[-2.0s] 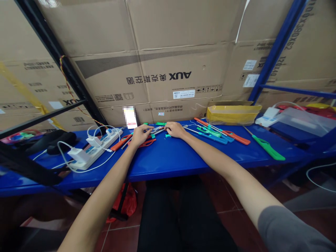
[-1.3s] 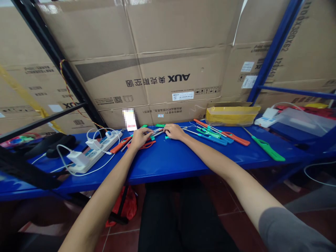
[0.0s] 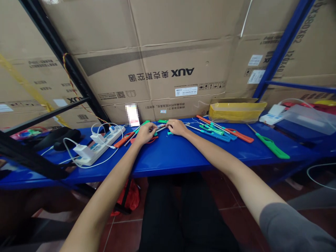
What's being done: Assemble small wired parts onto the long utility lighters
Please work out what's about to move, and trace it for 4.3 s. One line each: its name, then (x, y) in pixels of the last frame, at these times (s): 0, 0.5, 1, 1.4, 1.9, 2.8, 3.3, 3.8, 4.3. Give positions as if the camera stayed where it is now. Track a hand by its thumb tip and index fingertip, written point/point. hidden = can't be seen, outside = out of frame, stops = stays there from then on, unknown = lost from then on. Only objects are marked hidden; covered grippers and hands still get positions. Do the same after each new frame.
left hand: (156, 129)/(156, 130) (158, 131)/(158, 132) (158, 132)/(160, 132) (159, 130)/(158, 131) (155, 125)/(151, 130) (153, 127)/(153, 128) (159, 130)/(157, 134) (158, 133)/(159, 135) (161, 134)/(162, 136)

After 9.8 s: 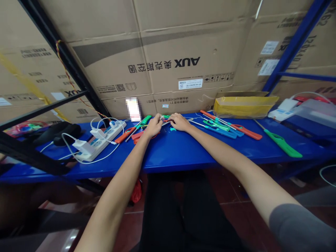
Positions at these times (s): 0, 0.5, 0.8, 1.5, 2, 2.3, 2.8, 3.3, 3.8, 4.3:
left hand: (162, 121)/(162, 120) (165, 120)/(161, 123) (166, 120)/(161, 125) (167, 123)/(164, 129) (166, 123)/(164, 128) (166, 123)/(164, 128) (165, 122)/(163, 128) (164, 122)/(162, 128) (165, 122)/(163, 127) (158, 121)/(158, 121)

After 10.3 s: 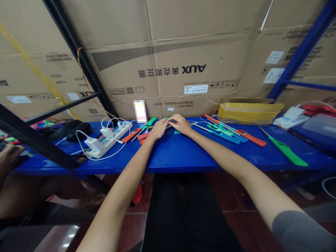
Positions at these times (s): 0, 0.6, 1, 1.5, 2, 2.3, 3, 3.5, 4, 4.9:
right hand: (168, 122)/(167, 123) (168, 123)/(167, 123) (168, 123)/(168, 122) (174, 123)/(171, 123) (177, 123)/(175, 124) (179, 123)/(175, 124) (173, 126)/(175, 129) (174, 128)/(174, 130) (171, 124)/(170, 124) (171, 124)/(170, 124)

